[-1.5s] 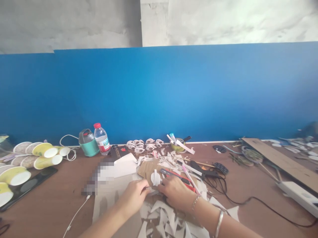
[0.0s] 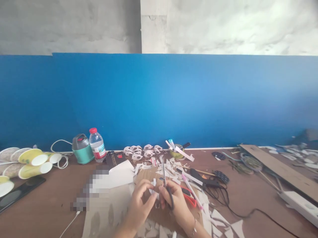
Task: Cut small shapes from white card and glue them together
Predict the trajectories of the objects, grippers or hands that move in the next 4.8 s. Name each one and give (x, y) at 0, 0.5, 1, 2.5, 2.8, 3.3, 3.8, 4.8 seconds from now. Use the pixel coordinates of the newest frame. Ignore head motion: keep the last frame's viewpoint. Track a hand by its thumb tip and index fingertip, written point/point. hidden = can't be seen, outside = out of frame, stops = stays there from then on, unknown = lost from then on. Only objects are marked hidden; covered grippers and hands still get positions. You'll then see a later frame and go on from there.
black-handled scissors: (165, 183) (164, 188) (164, 187) (166, 188) (165, 187) (163, 190) (164, 187) (163, 190)
left hand: (154, 192)/(155, 194) (152, 190)/(153, 193) (149, 194)/(154, 195) (151, 189)/(153, 189) (152, 188)/(153, 189) (149, 183)/(150, 189) (152, 194)/(158, 192) (153, 191)/(154, 195)
right hand: (159, 186)/(161, 192) (156, 192)/(159, 194) (156, 195)/(158, 189) (158, 193)/(161, 193) (159, 190)/(161, 194) (154, 194)/(157, 195) (158, 188)/(161, 198) (156, 195)/(159, 200)

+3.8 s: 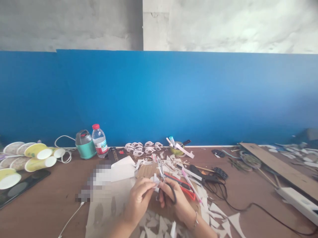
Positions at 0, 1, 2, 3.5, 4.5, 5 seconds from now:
black-handled scissors: (164, 181) (163, 184) (164, 184) (161, 191) (160, 193) (165, 188)
left hand: (152, 188)/(158, 186) (153, 185)/(155, 189) (150, 185)/(151, 189) (152, 189)/(155, 195) (152, 190)/(153, 198) (146, 186)/(142, 194)
right hand: (159, 182)/(161, 191) (157, 189)/(160, 194) (157, 188)/(160, 192) (155, 194)/(157, 197) (156, 196)/(159, 201) (155, 191)/(159, 194)

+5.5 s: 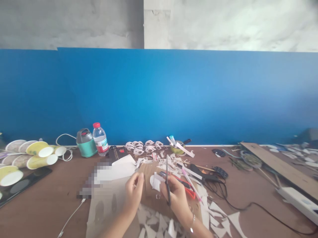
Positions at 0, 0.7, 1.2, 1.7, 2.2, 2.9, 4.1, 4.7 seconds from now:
black-handled scissors: (167, 182) (161, 189) (163, 183) (158, 189) (166, 181) (164, 182) (157, 191) (157, 191)
small white card piece: (160, 179) (155, 183) (156, 184) (150, 181) (156, 181) (156, 183) (151, 181) (151, 182)
left hand: (143, 175)/(142, 184) (154, 181)/(154, 190) (156, 182)/(155, 185) (148, 175)/(147, 178) (156, 184)/(155, 189) (158, 186)/(153, 190) (149, 176)/(149, 181) (149, 176)/(148, 181)
right hand: (160, 183)/(164, 188) (166, 196)/(156, 187) (156, 185)/(159, 189) (150, 195)/(153, 195) (158, 183)/(160, 186) (156, 185)/(159, 187) (152, 199)/(153, 198) (152, 197)/(154, 199)

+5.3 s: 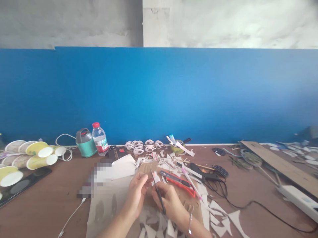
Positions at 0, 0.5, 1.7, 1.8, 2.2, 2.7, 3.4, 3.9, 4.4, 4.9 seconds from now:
right hand: (150, 194)/(156, 200) (152, 186)/(154, 190) (148, 197)/(151, 198) (148, 197)/(151, 198) (149, 194)/(154, 198) (150, 195)/(157, 199) (153, 195)/(155, 198) (152, 194)/(156, 198) stops

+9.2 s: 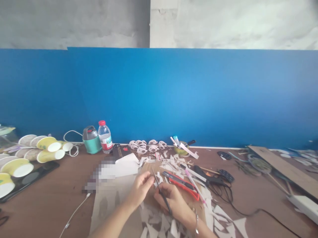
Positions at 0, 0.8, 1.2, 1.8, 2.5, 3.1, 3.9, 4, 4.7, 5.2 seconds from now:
black-handled scissors: (160, 189) (160, 189) (159, 189) (159, 189) (158, 190) (163, 182) (164, 184) (161, 186) (159, 190) (159, 190)
left hand: (157, 176)/(153, 184) (158, 178)/(157, 188) (155, 178)/(152, 187) (154, 178)/(151, 188) (152, 179)/(147, 187) (159, 187)/(159, 197) (154, 176)/(154, 179) (152, 174)/(151, 179) (156, 178)/(154, 184) (155, 178)/(152, 186)
right hand: (154, 194)/(158, 199) (153, 195)/(159, 199) (154, 196)/(159, 201) (154, 195)/(159, 201) (153, 197)/(157, 201) (155, 185)/(156, 185) (155, 185)/(158, 188) (153, 190)/(156, 191) (150, 194)/(154, 196) (151, 192)/(156, 196)

